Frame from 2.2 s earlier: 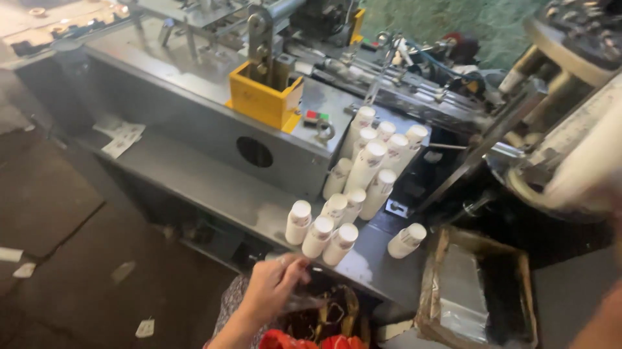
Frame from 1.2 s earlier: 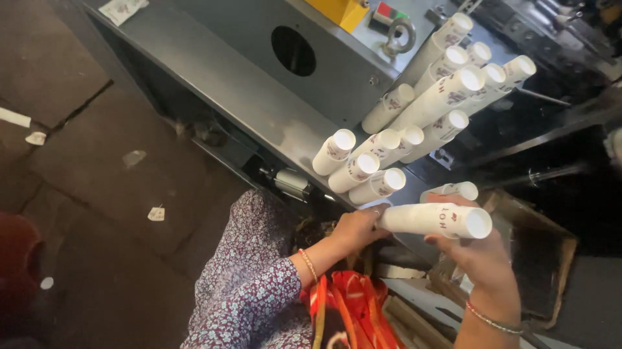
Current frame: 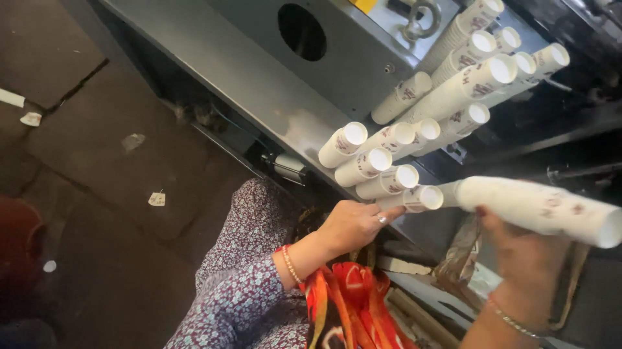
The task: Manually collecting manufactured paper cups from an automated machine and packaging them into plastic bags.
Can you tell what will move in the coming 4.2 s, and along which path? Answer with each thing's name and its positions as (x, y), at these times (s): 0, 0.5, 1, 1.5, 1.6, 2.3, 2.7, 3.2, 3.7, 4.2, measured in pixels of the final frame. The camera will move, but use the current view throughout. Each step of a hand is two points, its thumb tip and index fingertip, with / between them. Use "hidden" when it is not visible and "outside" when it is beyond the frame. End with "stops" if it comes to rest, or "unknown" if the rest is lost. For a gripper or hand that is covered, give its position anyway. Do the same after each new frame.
stack of white paper cups: (537, 208) (469, 218) (467, 226) (535, 223) (509, 189) (485, 181) stops
short stack of paper cups: (448, 194) (418, 221) (424, 225) (438, 226) (446, 220) (446, 220) (446, 220) (446, 220) (446, 220) (392, 252)
clear plastic bag: hidden hidden hidden hidden hidden (390, 273) (404, 303) (411, 326) (454, 271) (392, 275)
left hand: (384, 219)/(402, 209) (381, 227)/(383, 222) (417, 232)/(405, 231) (421, 238)/(406, 240) (423, 248)/(401, 247) (405, 215)/(401, 228) (400, 257)/(409, 252) (406, 271)/(391, 281) (432, 252)/(434, 250) (387, 235)/(389, 228)
right hand: (474, 210)/(507, 193) (441, 227)/(462, 211) (436, 242)/(452, 212) (473, 225)/(489, 203) (471, 199)/(487, 182) (396, 275)/(395, 265) (438, 290)/(423, 274) (424, 282)/(423, 287) (481, 239)/(479, 241) (421, 232)/(425, 225)

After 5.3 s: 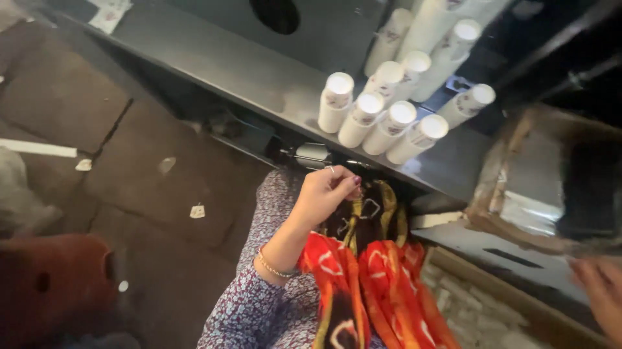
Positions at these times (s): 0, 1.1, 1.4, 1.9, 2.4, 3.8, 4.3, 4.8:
short stack of paper cups: (418, 140) (418, 140) (418, 140) (418, 140) (418, 140) (383, 188) (413, 257) hidden
clear plastic bag: hidden (434, 250) (419, 253) (411, 230) (410, 231) (378, 203) (416, 250) hidden
left hand: (355, 182)/(357, 184) (399, 211)/(408, 223) (400, 220)/(394, 231) (401, 217)/(396, 221) (391, 214)/(400, 210) (380, 156)/(381, 154) (424, 238)/(428, 220) (409, 204)/(413, 204)
right hand: (574, 264)/(568, 263) (449, 248)/(438, 240) (433, 254)/(427, 251) (436, 242)/(429, 235) (427, 223)/(424, 227) (410, 149)/(411, 148) (457, 213)/(458, 208) (526, 193)/(524, 195)

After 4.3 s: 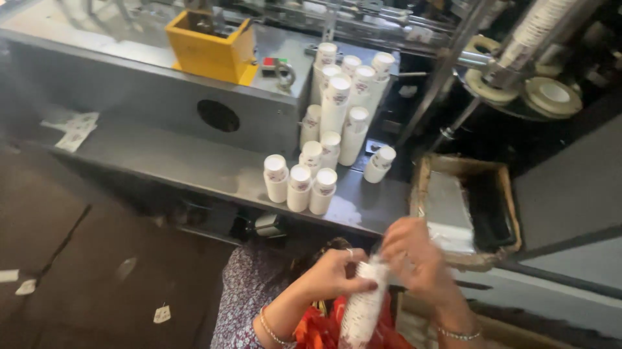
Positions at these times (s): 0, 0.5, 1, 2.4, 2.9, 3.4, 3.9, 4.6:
short stack of paper cups: (323, 191) (323, 191) (323, 191) (323, 191) (323, 191) (323, 191) (323, 191) (331, 210)
clear plastic bag: hidden (445, 221) (438, 214) (353, 306) (380, 297) (360, 327) (346, 231) (336, 232)
left hand: (372, 286)/(374, 270) (357, 258)/(361, 257) (349, 253)/(353, 254) (348, 276)/(352, 274) (348, 270)/(351, 263) (355, 279)/(351, 287) (320, 223)/(325, 224) (313, 223)/(315, 224)
right hand: (386, 258)/(386, 253) (449, 231)/(450, 233) (440, 212)/(441, 206) (383, 293)/(381, 285) (363, 277)/(360, 271) (362, 274)/(365, 274) (351, 195)/(350, 195) (331, 212)/(330, 206)

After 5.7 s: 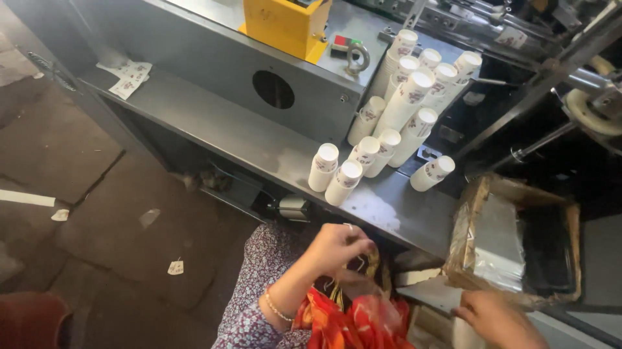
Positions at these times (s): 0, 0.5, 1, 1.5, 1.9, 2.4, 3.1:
short stack of paper cups: (382, 152) (383, 149) (364, 189) (350, 205) stops
clear plastic bag: (362, 286) (355, 252) (344, 253) (382, 275) (435, 294) (404, 300) (413, 192)
left hand: (371, 246)/(369, 246) (344, 209)/(344, 210) (342, 210)/(341, 210) (367, 236)/(368, 237) (394, 278)/(400, 262) (383, 277)/(383, 282) (369, 202)/(371, 198)
right hand: (450, 306)/(459, 299) (391, 147)/(399, 141) (379, 195)/(389, 187) (395, 262)/(391, 261) (458, 301)/(450, 297) (399, 284)/(396, 278) (411, 178)/(411, 176)

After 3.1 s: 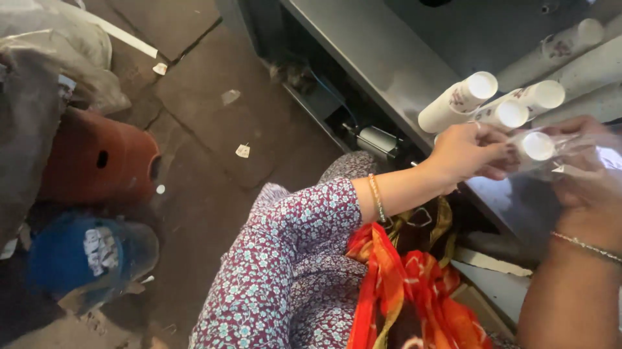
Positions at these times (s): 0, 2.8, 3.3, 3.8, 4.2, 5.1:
short stack of paper cups: (533, 98) (533, 98) (533, 98) (533, 98) (533, 98) (481, 144)
clear plastic bag: hidden (579, 249) (552, 242) (512, 231) (475, 213) (411, 222)
left hand: (510, 145)/(510, 143) (273, 237)/(268, 234) (293, 178)/(285, 178) (406, 173)/(408, 177) (453, 153)/(456, 189) (417, 197)/(413, 195)
right hand: (567, 139)/(566, 138) (604, 231)/(608, 232) unknown

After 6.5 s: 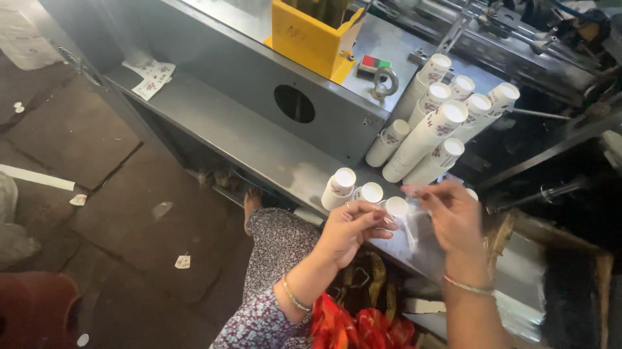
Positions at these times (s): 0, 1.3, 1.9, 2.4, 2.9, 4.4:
long stack of paper cups: hidden outside outside outside outside (397, 210)
left hand: (378, 218)/(384, 218) (439, 276)/(434, 271) (440, 244)/(433, 243) (442, 243)/(435, 242) (430, 219)/(425, 225) (361, 236)/(363, 230)
right hand: (419, 196)/(420, 195) (491, 347)/(499, 338) outside unknown

